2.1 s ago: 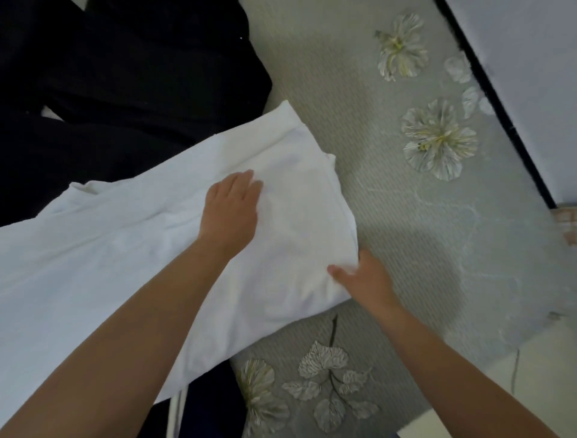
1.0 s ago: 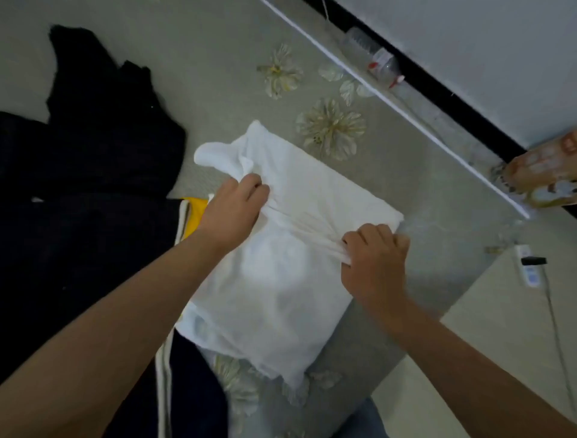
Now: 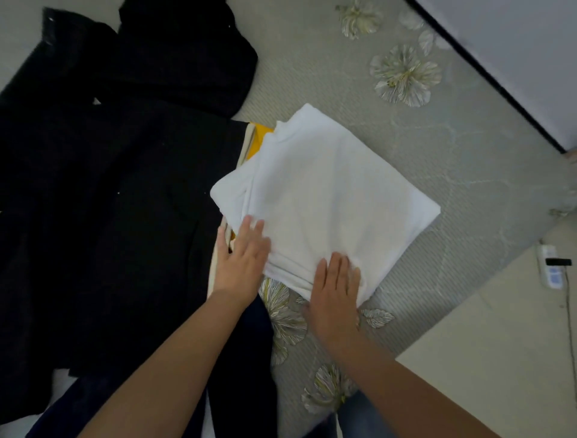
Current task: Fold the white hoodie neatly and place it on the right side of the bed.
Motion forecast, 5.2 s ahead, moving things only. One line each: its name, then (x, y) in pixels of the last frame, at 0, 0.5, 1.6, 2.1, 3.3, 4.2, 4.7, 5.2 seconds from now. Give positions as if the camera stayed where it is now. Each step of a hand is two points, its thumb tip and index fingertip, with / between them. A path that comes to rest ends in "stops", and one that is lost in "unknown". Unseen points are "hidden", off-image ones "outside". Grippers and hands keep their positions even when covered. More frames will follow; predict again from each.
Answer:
white hoodie: (325, 200) (335, 194) (366, 161) outside outside outside outside outside
left hand: (261, 262)/(266, 229) (286, 247)/(288, 215) (525, 241)/(518, 108) unknown
right hand: (298, 336)/(327, 284) (358, 309)/(361, 271) outside unknown

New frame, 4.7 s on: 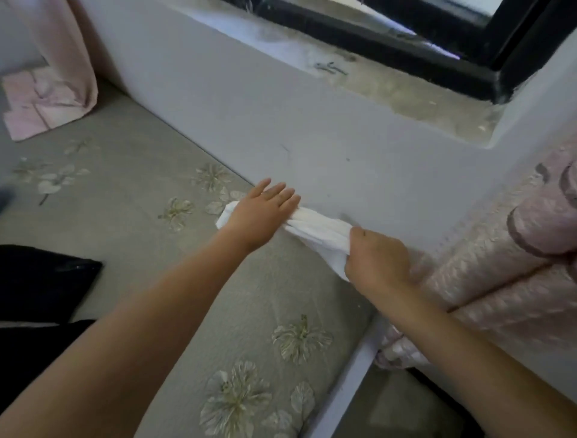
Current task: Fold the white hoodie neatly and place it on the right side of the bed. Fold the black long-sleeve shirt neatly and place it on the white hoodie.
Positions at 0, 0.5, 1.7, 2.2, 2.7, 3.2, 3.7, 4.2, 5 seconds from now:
white hoodie: (308, 233) (294, 248) stops
black long-sleeve shirt: (23, 357) (23, 357) (10, 427) outside outside outside outside hidden hidden
left hand: (273, 207)/(298, 186) (237, 338)/(239, 317) outside outside outside outside outside unknown
right hand: (353, 250)/(357, 238) (285, 333)/(288, 306) (77, 421)/(73, 414) outside outside outside (40, 373)/(59, 364) unknown

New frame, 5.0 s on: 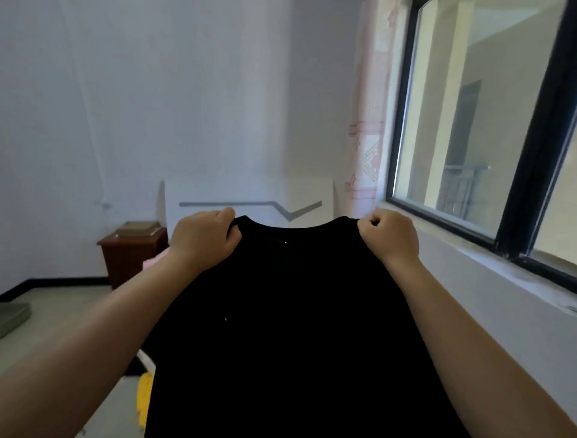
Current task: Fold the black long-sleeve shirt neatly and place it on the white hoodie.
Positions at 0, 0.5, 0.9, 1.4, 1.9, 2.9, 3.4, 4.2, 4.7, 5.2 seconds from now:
black long-sleeve shirt: (298, 339) outside (259, 431) outside outside outside outside outside outside outside
left hand: (237, 217)/(222, 225) (215, 365)/(207, 365) (224, 358)/(222, 338) outside outside outside outside outside outside outside
right hand: (367, 221)/(375, 234) (307, 360)/(311, 363) (290, 352)/(293, 334) outside outside outside outside outside outside outside

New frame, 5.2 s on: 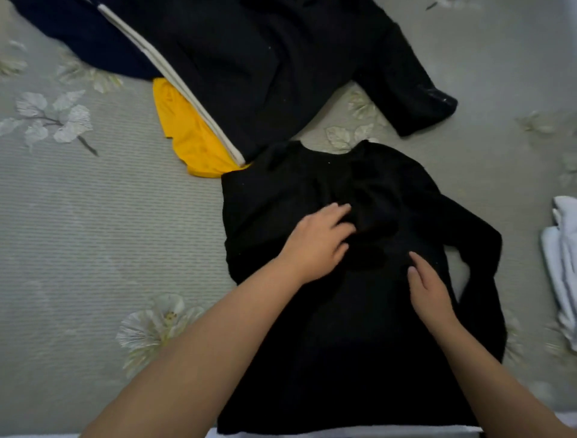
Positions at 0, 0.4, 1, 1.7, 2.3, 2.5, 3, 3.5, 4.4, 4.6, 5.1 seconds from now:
black long-sleeve shirt: (343, 284) (346, 280) (339, 276) (340, 265) (327, 267) (334, 271) (334, 271) (359, 281) (335, 280) stops
left hand: (345, 241)/(351, 221) (263, 274)/(257, 239) (247, 265)/(248, 246) (249, 272)/(252, 262) (209, 276)/(210, 282) (216, 275)/(206, 273) (346, 289)/(346, 260) (354, 288)/(346, 262) (265, 245)/(254, 234) (259, 225)/(270, 226) (284, 228)/(271, 215)
right hand: (409, 268)/(408, 253) (400, 260)/(422, 241) (424, 265)/(436, 247) (232, 201)/(233, 186) (221, 182)/(215, 150) (267, 219)/(271, 190) (440, 342)/(453, 319) (528, 282)/(527, 259) (406, 267)/(406, 243) (403, 260)/(400, 239) (425, 247)/(434, 237)

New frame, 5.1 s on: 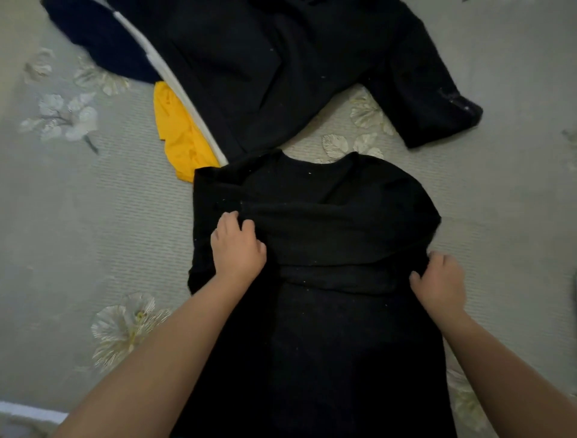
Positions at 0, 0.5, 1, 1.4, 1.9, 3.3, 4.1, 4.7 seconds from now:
black long-sleeve shirt: (320, 298) (322, 290) (340, 293) (335, 282) (354, 284) (320, 293) (319, 294) (314, 292)
left hand: (255, 239)/(246, 224) (419, 225)/(409, 207) (422, 236)/(418, 236) (391, 187)/(387, 195) (449, 208)/(432, 211) (261, 267)/(260, 245) (244, 228)/(239, 203) (231, 237)/(224, 220)
right hand: (418, 276)/(430, 266) (426, 283)/(433, 272) (431, 281)/(431, 273) (444, 289)/(442, 283) (437, 293)/(445, 285) (394, 264)/(388, 246) (378, 286)/(383, 271) (386, 209)/(384, 202)

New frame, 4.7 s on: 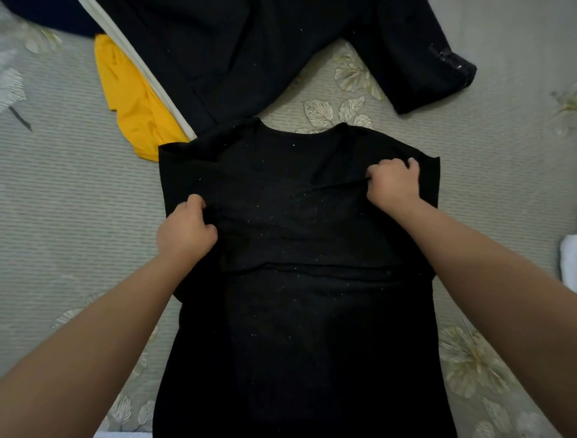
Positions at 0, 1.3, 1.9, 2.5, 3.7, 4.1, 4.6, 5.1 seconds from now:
black long-sleeve shirt: (302, 275) (303, 285) (301, 295) (303, 282) (294, 367) (309, 321) (308, 280) (310, 274)
left hand: (205, 223)/(196, 204) outside/(238, 396) (200, 399)/(196, 387) (207, 405)/(216, 385) outside/(155, 433) (153, 280)/(159, 270) (176, 181)/(175, 145) (161, 322)/(164, 321)
right hand: (374, 182)/(371, 174) outside/(362, 426) (394, 432)/(392, 428) (372, 408)/(389, 374) outside (443, 278)/(437, 274) (428, 211)/(446, 195) (300, 309)/(313, 279)

